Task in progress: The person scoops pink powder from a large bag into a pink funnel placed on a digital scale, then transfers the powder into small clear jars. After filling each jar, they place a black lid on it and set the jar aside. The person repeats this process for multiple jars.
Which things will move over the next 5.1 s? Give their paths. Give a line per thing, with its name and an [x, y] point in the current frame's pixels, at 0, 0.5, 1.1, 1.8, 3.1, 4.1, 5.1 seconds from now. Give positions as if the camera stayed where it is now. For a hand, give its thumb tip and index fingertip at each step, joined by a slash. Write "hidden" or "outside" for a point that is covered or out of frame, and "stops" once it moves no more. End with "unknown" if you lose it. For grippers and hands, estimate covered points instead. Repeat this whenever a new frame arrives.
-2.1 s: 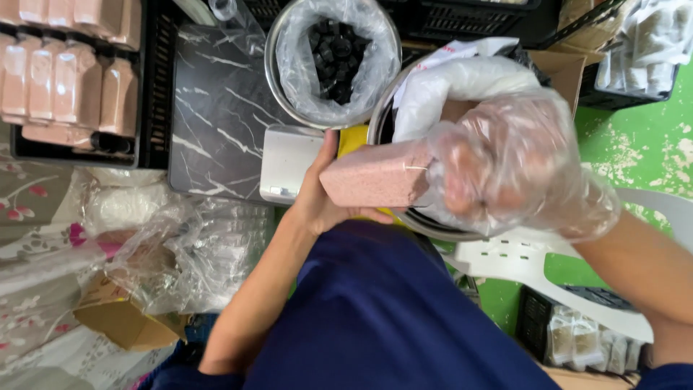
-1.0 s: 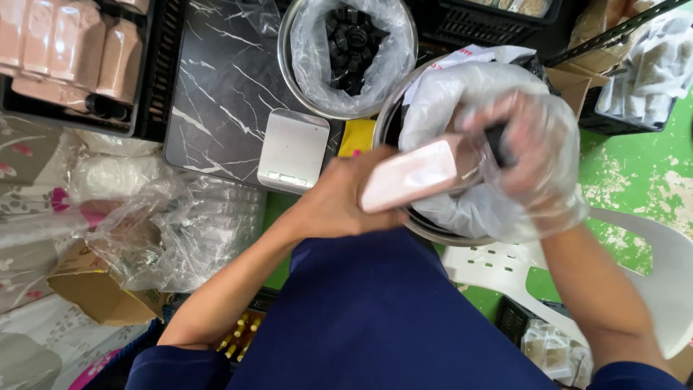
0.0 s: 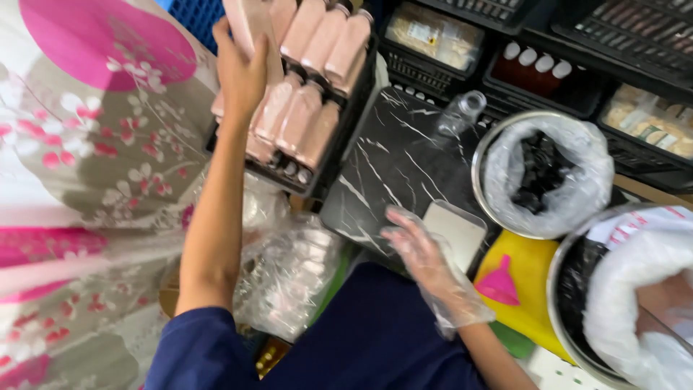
clear plastic bottle of pink powder with black cap: [252, 27] [289, 12] [290, 11] [290, 11] hidden hidden hidden
clear square plastic bottle: [458, 117] [458, 117] [458, 117] [470, 231] [480, 282] [501, 287] [574, 261]
pink plastic funnel: [499, 283] [499, 283] [499, 283] [516, 286] [493, 256] [516, 267] [609, 285]
metal spoon: [666, 328] [666, 328] [666, 328] [666, 328] [636, 307] hidden outside
left hand: [262, 40]/[239, 24] [301, 26]/[271, 12] [472, 133]/[471, 79] [460, 245]/[489, 220] [511, 296]/[499, 263] [532, 303]/[521, 263] [630, 335]/[604, 273]
right hand: [399, 247]/[394, 218] [414, 218]/[408, 210] [444, 258]/[446, 241] [544, 294]/[560, 279] [624, 324]/[622, 322] [649, 305]/[625, 307] outside

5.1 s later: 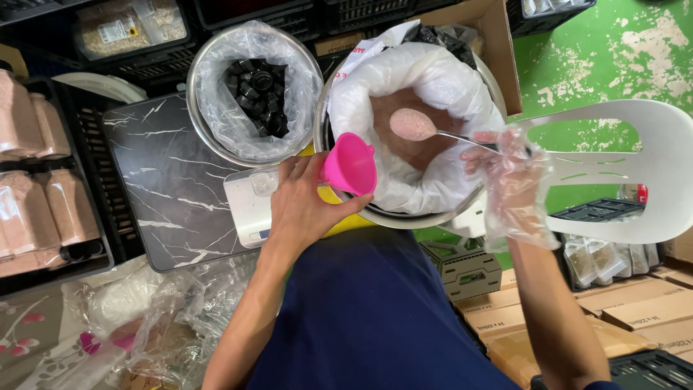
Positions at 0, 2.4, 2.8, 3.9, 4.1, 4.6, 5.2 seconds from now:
clear square plastic bottle: [284, 178] [306, 193] [310, 192] [320, 189] [298, 208] [291, 221] [284, 233]
pink plastic funnel: [350, 166] [325, 160] [317, 186] [349, 166] [318, 174] [297, 212] [298, 194]
metal spoon: [444, 133] [371, 169] [375, 173] [386, 186] [343, 205] [421, 126] [419, 137]
left hand: [371, 202]/[333, 161] [344, 195]/[326, 156] [336, 218]/[316, 178] [369, 203]/[334, 153] [344, 210]/[327, 170] [321, 250]/[300, 192] [319, 234]/[303, 184]
right hand: [520, 136]/[479, 133] [453, 189]/[418, 185] [424, 134]/[429, 126] [437, 206]/[430, 189] [406, 272]/[380, 240] [470, 133]/[455, 130] [463, 158]/[441, 128]

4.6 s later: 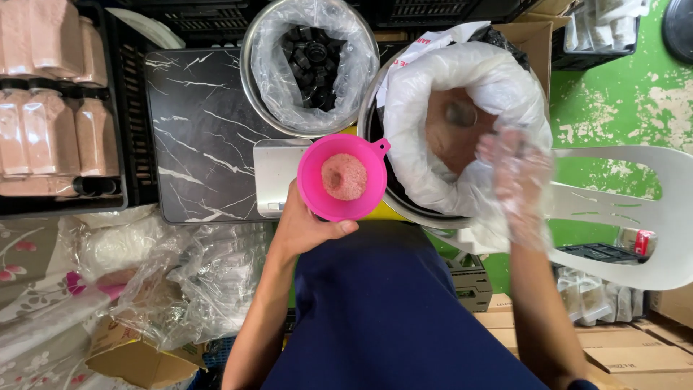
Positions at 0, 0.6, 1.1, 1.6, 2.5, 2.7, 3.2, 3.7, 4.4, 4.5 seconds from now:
clear square plastic bottle: [332, 187] [319, 199] [329, 160] [318, 167] [317, 181] [339, 170] [362, 162] [307, 173] [320, 169] [333, 168]
pink plastic funnel: [342, 178] [345, 161] [395, 148] [355, 138] [348, 155] [371, 149] [394, 136] [340, 137] [353, 145] [368, 147]
metal spoon: [470, 122] [459, 135] [490, 147] [506, 123] [470, 139] [486, 135] [426, 162] [497, 129] [460, 136] [470, 137]
left hand: [357, 221]/[342, 161] [355, 206]/[347, 154] [411, 189]/[382, 137] [353, 180]/[352, 137] [356, 194]/[345, 148] [388, 189]/[363, 130] [402, 175]/[383, 138] [339, 181]/[332, 134] [357, 190]/[348, 146] [372, 189]/[361, 144]
right hand: [519, 138]/[503, 132] [502, 164]/[481, 132] [572, 163]/[538, 155] [653, 189]/[617, 157] [508, 141]/[478, 135] [556, 169]/[522, 147] [470, 267]/[492, 182] [565, 164]/[540, 143] [507, 139]/[479, 136] [529, 145]/[497, 142]

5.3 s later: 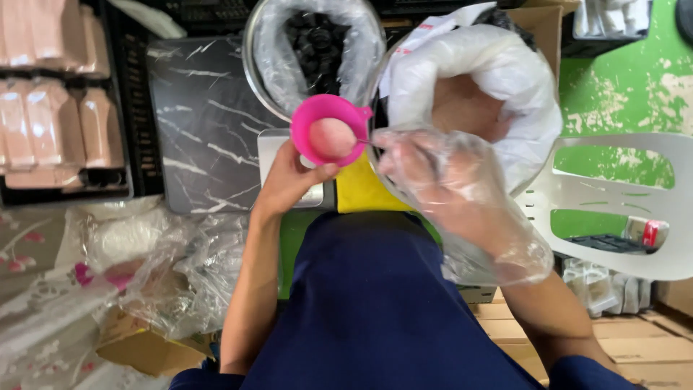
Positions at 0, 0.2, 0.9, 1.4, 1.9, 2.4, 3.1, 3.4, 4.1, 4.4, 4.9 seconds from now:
pink plastic funnel: [329, 131] [290, 142] [279, 163] [276, 166] [261, 162] [266, 159] [243, 159] [245, 159] [416, 137] [429, 134] [424, 136]
metal spoon: [360, 141] [299, 153] [263, 172] [260, 181] [256, 177] [375, 124] [510, 124] [504, 125] [493, 126] [492, 131] [500, 140]
left hand: [339, 165]/[333, 134] [302, 173]/[296, 141] [294, 193]/[267, 140] [290, 196]/[265, 139] [275, 194]/[250, 135] [280, 193]/[251, 133] [259, 194]/[223, 137] [266, 195]/[220, 135] [434, 177]/[404, 103] [445, 174]/[423, 104] [446, 174]/[424, 104]
right hand: [395, 144]/[383, 174] [328, 167]/[311, 148] [298, 178]/[295, 171] [297, 199]/[293, 194] [300, 197]/[298, 190] [484, 98]/[452, 106] [564, 152]/[545, 139] [481, 118]/[483, 120] [547, 140]/[539, 141] [537, 139]/[528, 141] [602, 149]/[575, 146]

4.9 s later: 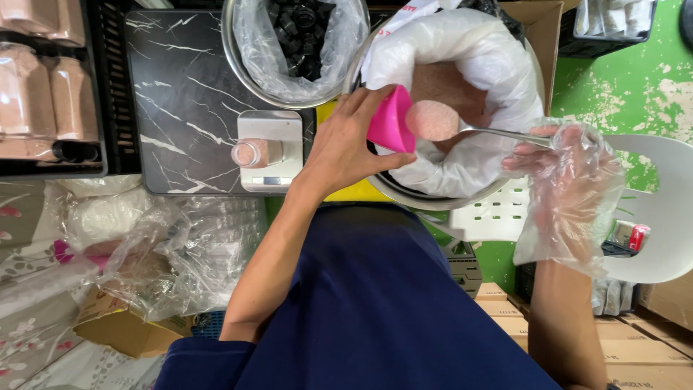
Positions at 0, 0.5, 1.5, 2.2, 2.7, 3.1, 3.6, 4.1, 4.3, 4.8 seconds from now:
pink plastic funnel: [391, 120] [236, 131] [226, 133] [223, 135] [213, 131] [314, 204] [358, 169] [345, 161] stops
metal spoon: [471, 128] [307, 119] [248, 135] [250, 146] [329, 96] [474, 113] [472, 123] [452, 109] [444, 104] [444, 104]
left hand: [412, 161]/[392, 87] [242, 162]/[240, 104] [221, 167]/[226, 104] [221, 170]/[224, 104] [213, 171]/[209, 97] [300, 239]/[317, 169] [326, 181]/[369, 161] [277, 183]/[267, 160] [253, 180]/[223, 140] [284, 171]/[266, 136]
right hand: [569, 139]/[545, 135] [369, 84]/[358, 101] [274, 178]/[246, 161] [267, 182]/[243, 171] [383, 106]/[378, 102] [527, 161]/[514, 157] [478, 149]/[472, 151] [391, 67]/[394, 75] [314, 23]/[312, 19] [309, 50]/[304, 20]

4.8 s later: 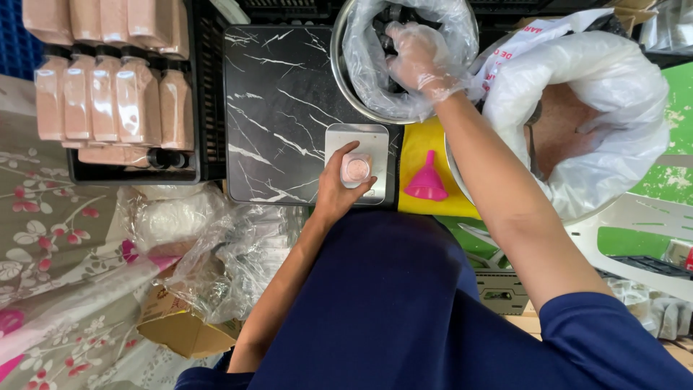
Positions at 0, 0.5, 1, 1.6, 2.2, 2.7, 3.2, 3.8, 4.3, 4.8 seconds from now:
clear square plastic bottle: [355, 169] [361, 181] [454, 184] [559, 195] [560, 189] [563, 179] [420, 162] [363, 158] stops
black screw cap: hidden [404, 20] [563, 108] [611, 122] [598, 118] [601, 124] [474, 121] [365, 152] stops
left hand: [374, 180]/[358, 144] [378, 196]/[361, 152] [465, 217]/[452, 162] [586, 184]/[556, 180] [589, 180]/[550, 170] [540, 214]/[554, 156] [424, 185]/[426, 132] [373, 177]/[362, 131] [328, 180]/[305, 120] [350, 184]/[332, 124]
right hand: [389, 59]/[388, 29] [403, 20]/[410, 28] [586, 120]/[593, 70] [612, 126]/[595, 138] [599, 113]/[585, 136] [621, 107]/[613, 117] [469, 136]/[485, 110] [349, 172]/[360, 130] [392, 169]/[419, 118] [374, 172]/[398, 129]

